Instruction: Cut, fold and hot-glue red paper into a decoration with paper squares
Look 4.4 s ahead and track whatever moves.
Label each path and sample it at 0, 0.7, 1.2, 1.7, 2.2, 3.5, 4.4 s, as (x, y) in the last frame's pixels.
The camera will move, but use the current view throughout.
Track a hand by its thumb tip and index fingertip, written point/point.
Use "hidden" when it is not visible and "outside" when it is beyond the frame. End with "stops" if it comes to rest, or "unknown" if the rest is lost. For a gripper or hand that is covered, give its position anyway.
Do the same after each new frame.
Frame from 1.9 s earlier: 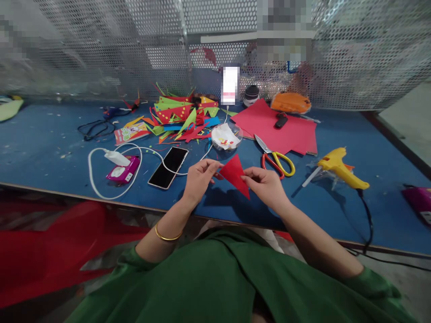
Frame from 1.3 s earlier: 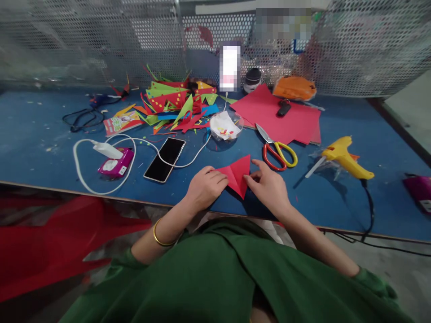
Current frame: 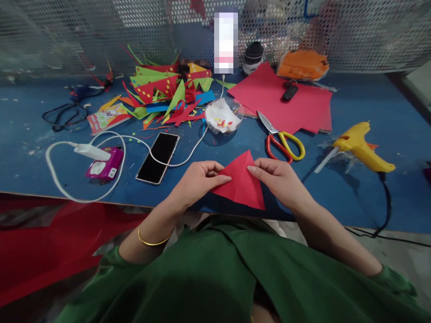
folded red paper: (242, 182) (235, 175) (247, 168) (236, 174) (234, 170) stops
left hand: (232, 177)/(228, 178) (222, 176)/(228, 176) (234, 163)/(231, 163) (231, 161)/(232, 161) (233, 191)/(237, 182) (225, 173)/(223, 180) (231, 189)/(238, 176)
right hand: (245, 169)/(250, 179) (247, 180)/(236, 177) (253, 164)/(248, 167) (251, 180)/(240, 178) (244, 181)/(238, 180) (239, 172)/(248, 179) (255, 172)/(255, 164)

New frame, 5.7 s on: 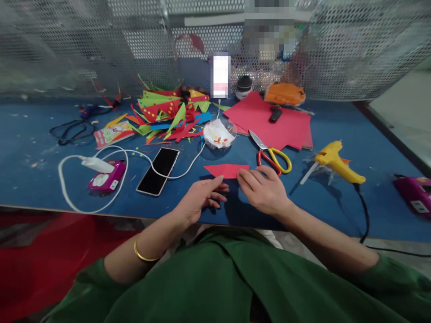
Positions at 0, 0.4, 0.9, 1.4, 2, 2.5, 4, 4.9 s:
folded red paper: (228, 171) (225, 138) (210, 124) (196, 108) (233, 137) (209, 120) (209, 125) (210, 127)
scissors with red and yellow handles: (268, 153) (266, 151) (263, 152) (243, 145) (261, 139) (252, 143) (236, 160) (236, 160)
left hand: (225, 176)/(227, 188) (230, 146)/(228, 151) (213, 132)/(215, 136) (203, 115)/(203, 119) (231, 145)/(232, 146) (213, 127)/(215, 131) (215, 131)/(218, 133) (217, 133)/(219, 133)
right hand: (243, 182)/(237, 177) (266, 161)/(265, 157) (268, 163)/(272, 148) (230, 143)/(232, 139) (238, 141)/(247, 147) (242, 139)/(240, 137) (228, 158)/(223, 160) (228, 158)/(223, 161)

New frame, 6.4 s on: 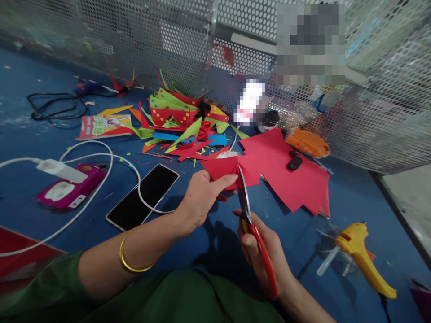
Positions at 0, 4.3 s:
folded red paper: (232, 170) (238, 183)
right hand: (245, 235)/(230, 217) (255, 238)/(230, 215)

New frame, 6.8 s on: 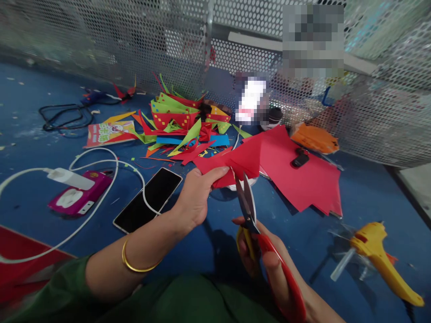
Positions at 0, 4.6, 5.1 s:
folded red paper: (230, 165) (244, 187) (245, 187)
left hand: (233, 165)/(228, 171) (244, 185)/(246, 187) (245, 186)/(246, 188)

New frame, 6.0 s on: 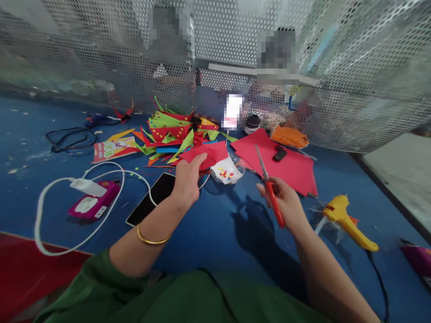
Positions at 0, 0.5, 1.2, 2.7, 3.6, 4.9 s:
folded red paper: (205, 155) (226, 173) (223, 218) (234, 219) stops
scissors with red and yellow handles: (269, 186) (277, 186) (282, 185) stops
left hand: (210, 152)/(206, 155) (228, 170)/(227, 176) (231, 217)/(230, 217) (227, 223)/(232, 222) (237, 221)/(233, 224) (231, 219)/(232, 221)
right hand: (259, 184)/(263, 182) (272, 185)/(279, 182) (243, 221)/(239, 220) (240, 227)/(240, 231) (247, 225)/(246, 230) (242, 224)/(243, 232)

